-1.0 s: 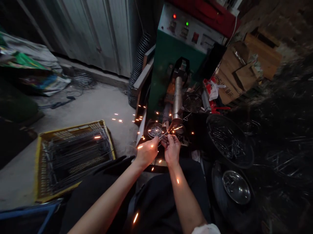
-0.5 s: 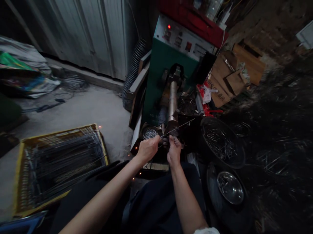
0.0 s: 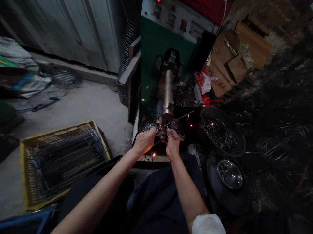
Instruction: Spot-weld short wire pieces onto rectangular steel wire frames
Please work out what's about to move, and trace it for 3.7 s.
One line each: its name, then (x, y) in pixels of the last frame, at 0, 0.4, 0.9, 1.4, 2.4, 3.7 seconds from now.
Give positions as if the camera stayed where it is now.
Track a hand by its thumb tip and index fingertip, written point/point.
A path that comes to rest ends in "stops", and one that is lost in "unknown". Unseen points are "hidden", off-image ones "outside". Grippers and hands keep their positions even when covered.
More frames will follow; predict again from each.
rectangular steel wire frame: (172, 124) (153, 139) (19, 160) hidden hidden hidden
left hand: (154, 133)/(154, 135) (126, 146)/(130, 147) outside unknown
right hand: (168, 129)/(166, 133) (180, 165)/(180, 164) (197, 163)/(198, 162) (192, 159)/(195, 159) (186, 157)/(190, 157) (177, 157)/(182, 157)

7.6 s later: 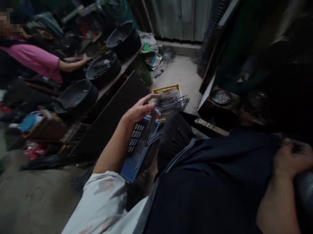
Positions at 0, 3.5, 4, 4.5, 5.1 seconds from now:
bundle of steel wire frames: (162, 117) (182, 135) stops
rectangular steel wire frame: hidden hidden (214, 135) (221, 135) (225, 133)
U-shaped wire piece: hidden (293, 165) (298, 158) (262, 127) (237, 106)
right hand: (285, 139)/(287, 141) (291, 166)/(304, 168) outside unknown

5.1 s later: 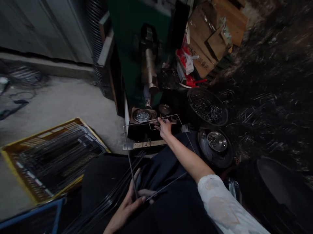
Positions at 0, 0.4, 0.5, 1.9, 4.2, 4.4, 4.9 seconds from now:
rectangular steel wire frame: (157, 153) (161, 150) (161, 149) (159, 143) (145, 146) (144, 145) (147, 144)
U-shaped wire piece: (155, 125) (156, 120) (156, 118) (157, 112) (145, 116) (145, 116) (146, 114)
left hand: (144, 193)/(138, 171) (145, 187)/(139, 167) (145, 186)/(139, 166) (150, 181)/(144, 157) (140, 193)/(131, 173) unknown
right hand: (158, 117)/(161, 119) (159, 112)/(163, 115) (159, 110)/(163, 114) (160, 103)/(162, 106) (151, 100)/(153, 107) (174, 104)/(175, 107) unknown

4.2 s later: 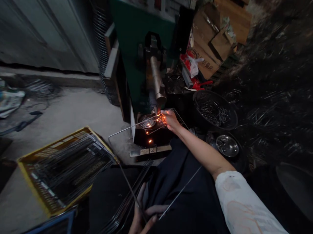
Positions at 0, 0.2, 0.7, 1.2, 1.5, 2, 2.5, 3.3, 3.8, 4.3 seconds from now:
rectangular steel wire frame: (156, 157) (154, 156) (157, 155) (160, 154) (163, 153) (164, 149) (165, 145) (163, 141) (154, 115) (147, 98)
U-shaped wire piece: (153, 125) (154, 125) (155, 124) (157, 123) (159, 122) (159, 118) (159, 114) (157, 110) (149, 90) (142, 76)
straight steel wire rod: hidden hidden hidden hidden (194, 150) (169, 145) (166, 136) (167, 139) (159, 117) (150, 97)
right hand: (159, 109)/(161, 115) (182, 111)/(183, 114) unknown

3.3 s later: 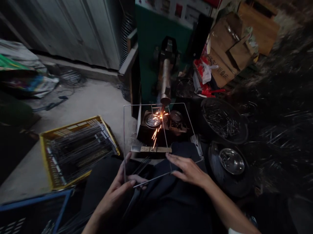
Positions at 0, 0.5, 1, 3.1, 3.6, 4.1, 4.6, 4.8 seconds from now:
rectangular steel wire frame: (161, 141) (157, 114) (154, 96) hidden hidden hidden (144, 137) (140, 135)
U-shaped wire piece: (160, 110) (156, 89) (152, 75) hidden hidden hidden hidden hidden
straight steel wire rod: (166, 140) (161, 117) (157, 96) hidden hidden hidden hidden hidden
short metal pin: hidden hidden hidden hidden hidden (205, 142) (159, 130) (157, 127)
left hand: (135, 177)/(129, 156) (136, 145)/(129, 125) (134, 118)/(128, 102) unknown
right hand: (173, 173)/(166, 155) (167, 142)/(165, 125) (165, 116)/(166, 107) (203, 155)/(200, 159) (224, 159)/(223, 158) (208, 140)/(207, 142) (162, 124)/(164, 127) (159, 123)/(161, 126)

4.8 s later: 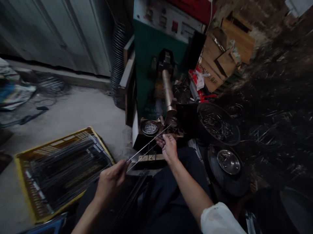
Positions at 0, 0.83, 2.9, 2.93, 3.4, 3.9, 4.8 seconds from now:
rectangular steel wire frame: (146, 148) (148, 142) hidden hidden hidden (165, 139) (164, 130)
short metal pin: hidden hidden hidden hidden hidden (224, 146) (163, 134)
right hand: (163, 133)/(164, 136) (163, 130)/(165, 132) (226, 163)/(225, 163) (226, 162)/(225, 163) (224, 161)/(224, 160) (221, 145)/(220, 144) (163, 131)/(163, 134)

